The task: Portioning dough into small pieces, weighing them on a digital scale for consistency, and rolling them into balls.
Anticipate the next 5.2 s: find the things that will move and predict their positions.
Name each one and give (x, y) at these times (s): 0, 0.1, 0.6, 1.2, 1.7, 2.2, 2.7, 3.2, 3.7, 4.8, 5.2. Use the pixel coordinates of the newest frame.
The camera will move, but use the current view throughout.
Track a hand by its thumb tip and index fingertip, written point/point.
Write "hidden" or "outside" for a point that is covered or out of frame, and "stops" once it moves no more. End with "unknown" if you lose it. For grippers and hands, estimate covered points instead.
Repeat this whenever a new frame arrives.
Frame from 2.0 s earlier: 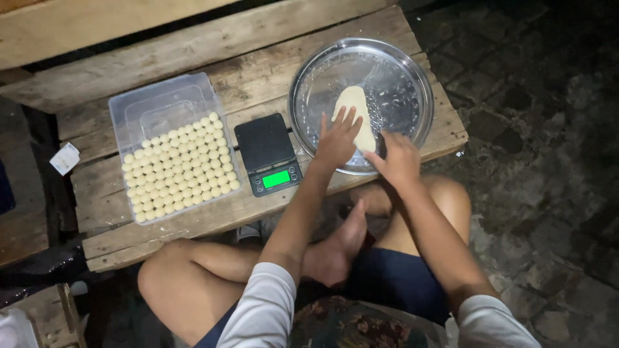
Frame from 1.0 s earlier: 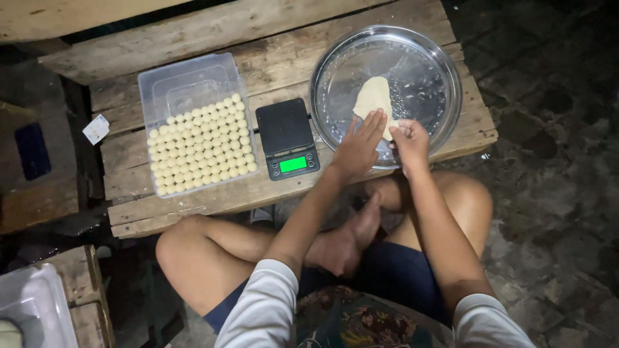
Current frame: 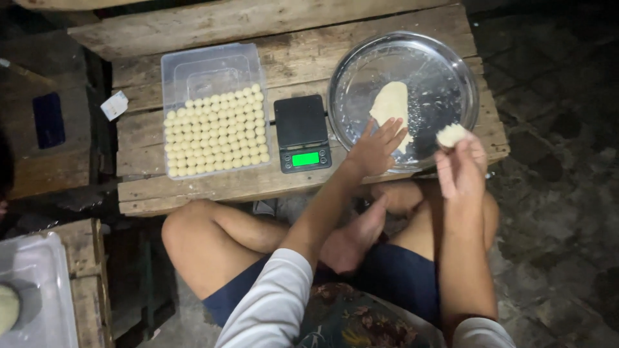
small dough piece: (452, 135) (438, 138) (357, 162) (277, 144) (277, 144) (277, 144) (277, 144) (286, 136) (306, 216) (249, 196) (265, 175)
left hand: (389, 159)/(405, 129) (389, 156)/(406, 128) (329, 257)/(334, 240) (326, 245)/(325, 235) (339, 256)/(327, 226) (335, 248)/(324, 238) (336, 246)/(328, 238) (333, 247)/(328, 227) (298, 224)/(295, 209) (238, 190)/(252, 199) (291, 143)/(293, 134)
right hand: (458, 138)/(459, 134) (446, 144)/(448, 136) (359, 159)/(365, 150) (306, 143)/(315, 128) (383, 213)/(387, 215) (371, 211)/(373, 207) (293, 141)/(310, 129) (287, 140)/(296, 133) (301, 228)/(302, 214) (387, 136)/(392, 132) (392, 124)/(401, 120)

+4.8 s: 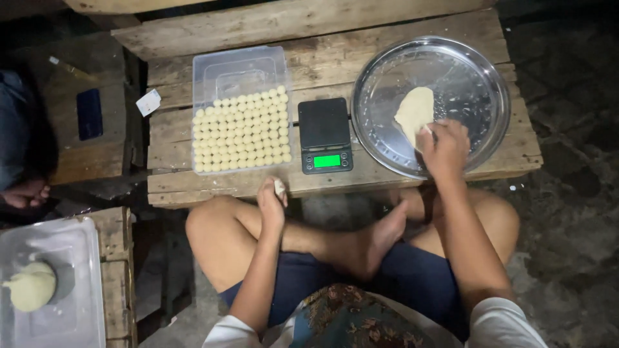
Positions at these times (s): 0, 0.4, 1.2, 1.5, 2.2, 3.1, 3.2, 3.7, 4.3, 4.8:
small dough piece: (280, 188) (295, 169) (320, 139) (320, 139) (320, 139) (316, 232) hidden hidden hidden hidden
left hand: (271, 180)/(283, 189) (324, 137)/(326, 128) (343, 257)/(337, 259) (337, 260)/(328, 256) (343, 257)/(340, 253) (289, 221)/(305, 214) (278, 221)/(301, 197) (316, 337)/(338, 265) (314, 271)/(330, 233) (341, 263)/(345, 250)
right hand: (420, 133)/(426, 129) (426, 122)/(435, 118) (432, 154)/(447, 143) (411, 165)/(426, 155) (368, 167)/(376, 160) (293, 267)/(296, 244) (275, 313)/(278, 244) (320, 331)/(332, 243) outside/(315, 329) (369, 253)/(343, 251)

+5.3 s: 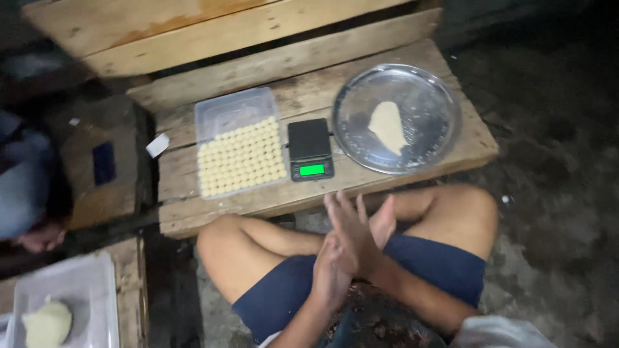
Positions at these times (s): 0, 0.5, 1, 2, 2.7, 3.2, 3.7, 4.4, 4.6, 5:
left hand: (334, 260)/(338, 228) (302, 230)/(304, 219) (192, 143)/(194, 140) (224, 132)/(203, 117) (377, 198)/(370, 199) (397, 174)/(397, 155) (396, 176)/(394, 151) (399, 174)/(394, 148) (396, 177)/(393, 148) (395, 179)/(393, 146)
right hand: (328, 255)/(326, 207) (319, 250)/(310, 213) (376, 192)/(330, 192) (311, 221)/(307, 207) (396, 135)/(403, 125) (400, 131)/(403, 130) (407, 137)/(409, 132) (405, 141)/(408, 141) (402, 153)/(406, 154) (416, 148)/(413, 143)

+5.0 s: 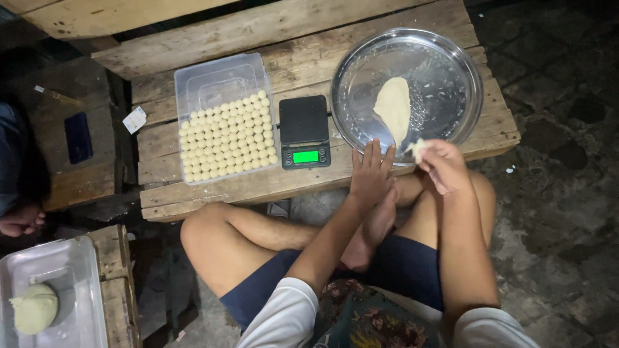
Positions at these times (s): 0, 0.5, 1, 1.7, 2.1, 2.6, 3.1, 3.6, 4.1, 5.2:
small dough piece: (418, 149) (380, 136) (304, 128) (298, 129) (298, 129) (298, 129) (298, 129) (298, 129) (298, 129) hidden
left hand: (393, 179)/(394, 145) (383, 227)/(378, 194) (351, 233)/(354, 215) (348, 233)/(351, 222) (350, 232)/(349, 225) (352, 234)/(346, 225) (353, 233)/(349, 228) (354, 234)/(348, 227) (353, 236)/(344, 233) (278, 203)/(309, 192)
right hand: (421, 152)/(418, 146) (392, 132)/(380, 133) (300, 133)/(300, 128) (308, 128)/(301, 123) (361, 163)/(365, 159) (366, 171)/(374, 161) (380, 158)/(378, 171) (386, 158)/(378, 169) (414, 147)/(415, 142) (292, 249)/(289, 236)

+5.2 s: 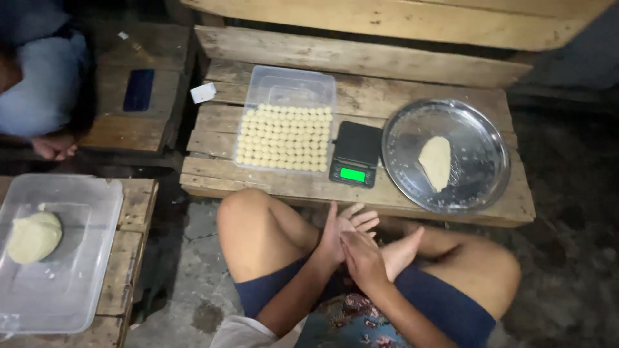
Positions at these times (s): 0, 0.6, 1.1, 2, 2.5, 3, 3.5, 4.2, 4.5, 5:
small dough piece: hidden hidden hidden (375, 271) hidden hidden hidden (253, 109) hidden hidden
left hand: (331, 202)/(360, 201) (391, 246)/(408, 217) (415, 301)/(424, 268) (380, 257)/(394, 238) (361, 253)/(366, 222) (345, 238)/(349, 228) (303, 192)/(313, 190) (258, 100)/(254, 100) (261, 102)/(253, 91) (263, 163)/(266, 164)
right hand: (344, 245)/(344, 232) (390, 342)/(379, 255) (393, 248)/(412, 233) (385, 279)/(406, 237) (370, 229)/(395, 212) (330, 240)/(351, 203) (326, 242)/(332, 220) (318, 240)/(319, 220) (320, 240)/(320, 220) (324, 245)/(327, 225)

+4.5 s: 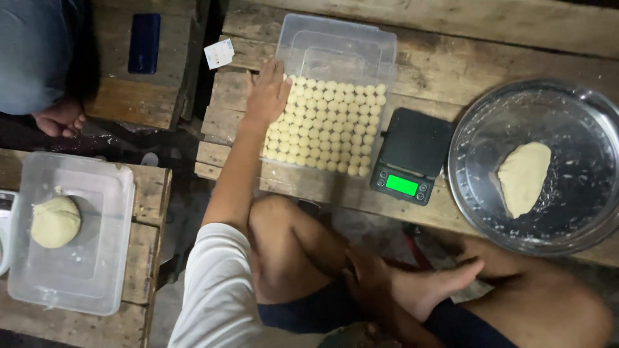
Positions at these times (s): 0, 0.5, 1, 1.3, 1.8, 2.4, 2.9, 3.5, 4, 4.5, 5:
small dough piece: hidden hidden hidden hidden hidden hidden hidden (592, 266) (495, 259) (449, 227) (410, 201)
left hand: (289, 81)/(279, 62) (279, 197)/(284, 194) (329, 262)/(329, 265) (356, 243)/(355, 232) (382, 242)/(382, 218) (393, 245)/(383, 243) (538, 266)/(564, 243) (522, 251)/(562, 226) outside/(439, 338) (417, 318)/(419, 303) (418, 326)/(414, 312)
right hand: (345, 273)/(349, 251) (349, 286)/(357, 265) (464, 262)/(467, 266) (618, 297)/(613, 299) (587, 265)/(574, 265) (523, 233)/(546, 237) (527, 238)/(542, 234) (608, 282)/(598, 267) (496, 251)/(487, 252) (409, 190)/(414, 190) (444, 197)/(445, 184)

